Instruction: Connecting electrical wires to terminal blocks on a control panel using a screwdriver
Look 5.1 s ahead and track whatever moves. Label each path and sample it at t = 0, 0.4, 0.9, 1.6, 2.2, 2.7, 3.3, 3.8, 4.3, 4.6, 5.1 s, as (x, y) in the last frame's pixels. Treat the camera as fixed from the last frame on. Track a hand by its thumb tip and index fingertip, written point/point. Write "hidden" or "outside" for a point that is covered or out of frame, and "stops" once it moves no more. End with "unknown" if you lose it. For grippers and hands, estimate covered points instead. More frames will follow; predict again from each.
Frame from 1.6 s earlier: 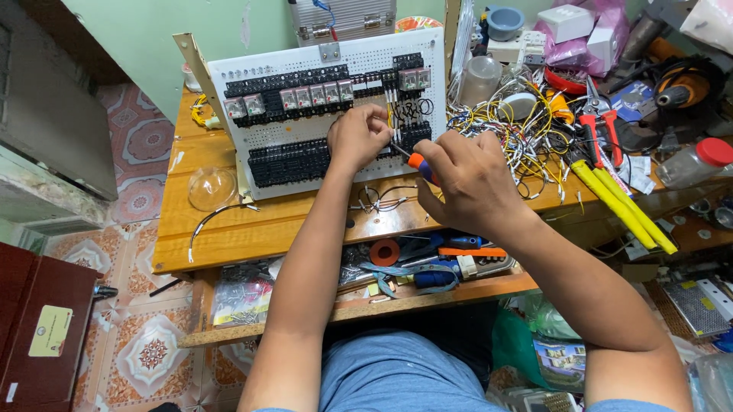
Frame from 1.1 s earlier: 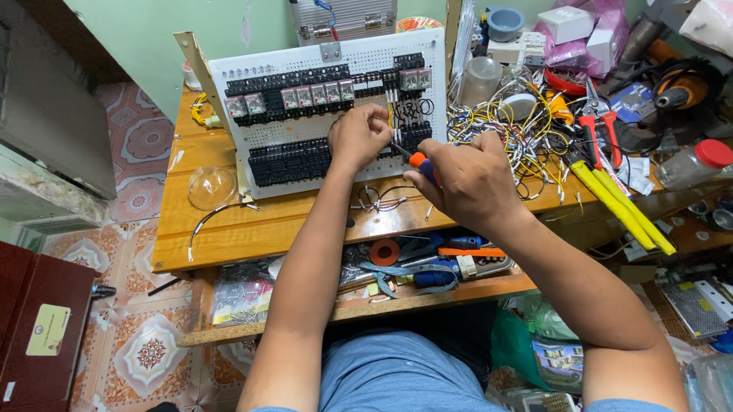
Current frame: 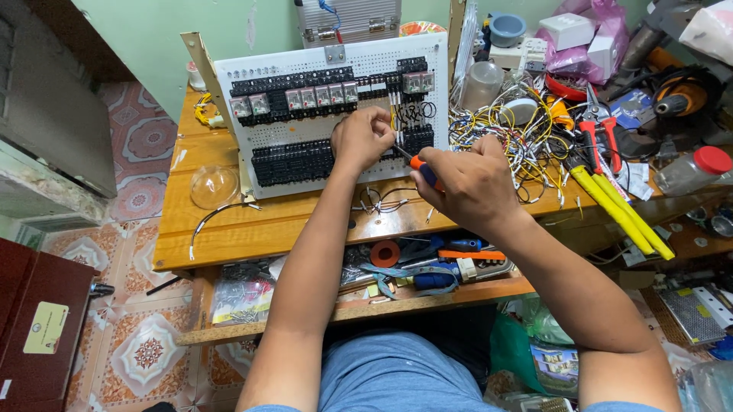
orange and blue screwdriver: (420, 166) (422, 166) (421, 165) (445, 172) (478, 178) (474, 182) (477, 180) (478, 180) (571, 165) (582, 122) (523, 143)
left hand: (392, 136)/(391, 122) (391, 135)/(391, 122) (391, 135)/(391, 122) (389, 134)/(392, 119) (388, 134)/(390, 118) (391, 126)/(391, 122) (390, 118)/(391, 118) (392, 118)/(393, 121) (394, 119)/(392, 126) (398, 112)/(391, 122) (399, 111)/(391, 124)
right hand: (419, 170)/(421, 157) (418, 170)/(420, 152) (418, 167)/(423, 153) (423, 163)/(433, 160) (490, 136)/(485, 145) (484, 138)/(478, 147) (485, 137)/(479, 146) (483, 137)/(478, 145) (584, 106)/(570, 124) (553, 123)/(556, 122) (516, 151)/(520, 149)

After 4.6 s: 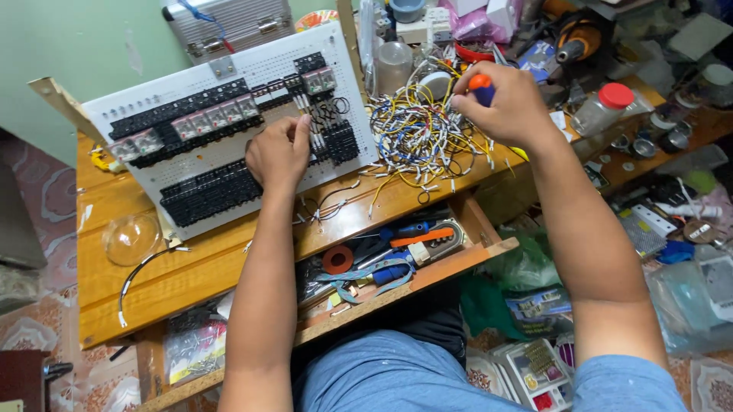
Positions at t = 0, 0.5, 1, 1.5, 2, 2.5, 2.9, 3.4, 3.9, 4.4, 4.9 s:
orange and blue screwdriver: (481, 92) (440, 119) (407, 120) (397, 95) (403, 93) (388, 84) (379, 104) (428, 36) (347, 149) (342, 156) (330, 184)
short black wire with white ends: hidden hidden hidden hidden hidden hidden hidden (376, 48) (323, 163) (298, 167) (304, 193)
left hand: (306, 116)/(304, 127) (306, 116)/(304, 130) (306, 116)/(304, 130) (307, 115)/(304, 128) (310, 114)/(303, 131) (311, 116)/(303, 134) (311, 119)/(304, 132) (311, 120)/(305, 135) (314, 158)/(331, 160) (271, 169)/(283, 169) (306, 187)/(306, 172)
right hand: (455, 98)/(458, 95) (436, 128)/(439, 125) (415, 131)/(407, 123) (405, 105)/(386, 93) (411, 103)/(405, 100) (390, 100)/(369, 82) (385, 116)/(368, 99) (395, 62)/(392, 39) (334, 164)/(331, 158) (316, 159)/(317, 155) (313, 196)/(308, 193)

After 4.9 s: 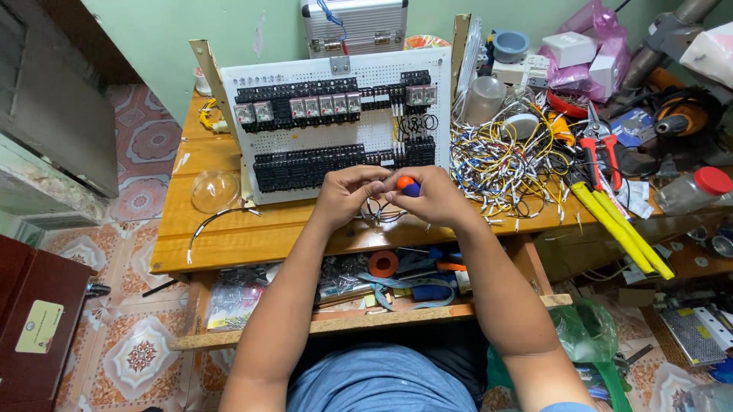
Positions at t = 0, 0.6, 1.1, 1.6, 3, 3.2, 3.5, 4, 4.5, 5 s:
orange and blue screwdriver: (409, 187) (422, 172) (421, 191) (426, 183) (419, 179) stops
left hand: (384, 184)/(388, 170) (395, 195)/(392, 174) (389, 184)/(388, 171) (378, 173)/(376, 164) (384, 188)/(387, 176) (386, 187)/(388, 178) (387, 187)/(388, 182) (384, 181)/(385, 175) (385, 180)/(390, 178) (387, 188)/(390, 185)
right hand: (390, 194)/(387, 190) (394, 172)/(392, 166) (396, 170)/(394, 162) (395, 172)/(394, 161) (393, 182)/(390, 174) (395, 182)/(391, 173) (396, 184)/(392, 175) (395, 180)/(395, 169) (397, 180)/(398, 171) (396, 183)/(397, 176)

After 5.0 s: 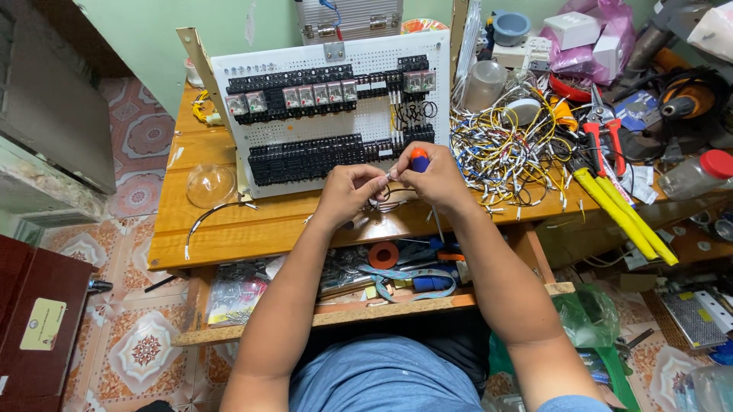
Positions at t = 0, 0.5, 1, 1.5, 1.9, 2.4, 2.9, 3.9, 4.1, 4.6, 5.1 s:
orange and blue screwdriver: (421, 168) (424, 167) (421, 167) (420, 165) (421, 168) (439, 160) (440, 159) (437, 102) (431, 96) (423, 92) (414, 92)
short black wire with white ends: (384, 189) (384, 187) (383, 180) (383, 165) (386, 169) (380, 116) (383, 114) stops
left hand: (385, 181)/(389, 177) (386, 175)/(391, 175) (380, 165)/(383, 163) (377, 162)/(375, 156) (380, 164)/(380, 163) (375, 115)/(371, 117) (381, 113)/(381, 118) (387, 112)/(384, 116) stops
right hand: (394, 176)/(395, 168) (395, 173)/(399, 165) (391, 166)/(393, 153) (390, 164)/(390, 160) (390, 164)/(390, 159) (407, 143)/(409, 141) (411, 145)/(411, 140) (424, 97)/(434, 96) (418, 90)/(427, 89) (410, 88)/(416, 87) (397, 86)/(407, 84)

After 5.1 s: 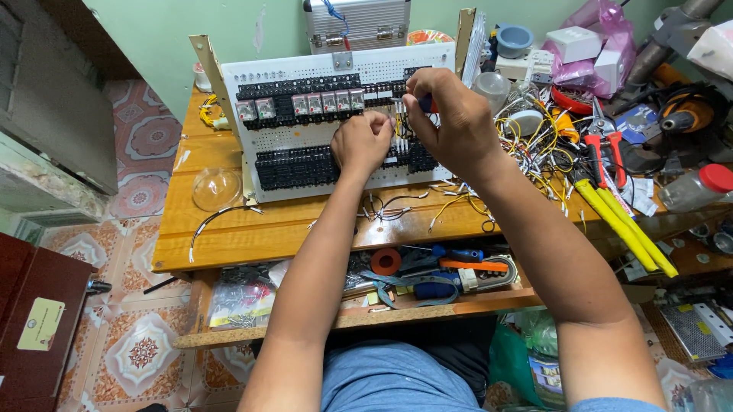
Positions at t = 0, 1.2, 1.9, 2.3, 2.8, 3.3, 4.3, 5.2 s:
orange and blue screwdriver: (424, 103) (417, 104) (410, 102) (411, 98) (413, 97) (412, 98) (413, 98) (408, 104)
left hand: (393, 118)/(391, 127) (392, 119)/(391, 125) (391, 117)/(391, 123) (388, 116)/(390, 119) (388, 114)/(389, 116) (388, 112)/(390, 114) (387, 114)/(390, 118) (388, 109)/(388, 111)
right hand: (408, 97)/(417, 96) (396, 93)/(415, 97) (395, 99)/(410, 94) (411, 99)/(405, 85) (412, 94)/(410, 86) (404, 95)/(408, 89) (406, 95)/(409, 89) (413, 116)/(404, 92)

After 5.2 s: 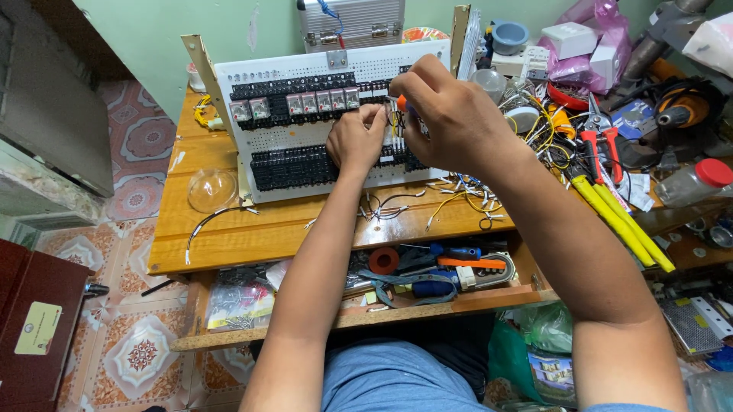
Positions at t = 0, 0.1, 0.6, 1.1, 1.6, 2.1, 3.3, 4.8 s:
orange and blue screwdriver: (403, 102) (404, 101) (407, 102) (402, 102) (403, 100) (407, 115) (412, 172) (419, 171)
left hand: (384, 107)/(384, 109) (385, 106)/(384, 109) (384, 106)/(383, 110) (384, 107)/(383, 110) (384, 109)/(383, 109) (385, 126)/(385, 124) (386, 142)/(387, 134) (384, 141)/(384, 125)
right hand: (409, 114)/(399, 90) (397, 103)/(404, 88) (403, 106)/(411, 75) (400, 98)/(408, 87) (404, 100)/(416, 93) (398, 115)/(411, 107) (413, 181)/(421, 181) (418, 176)/(426, 169)

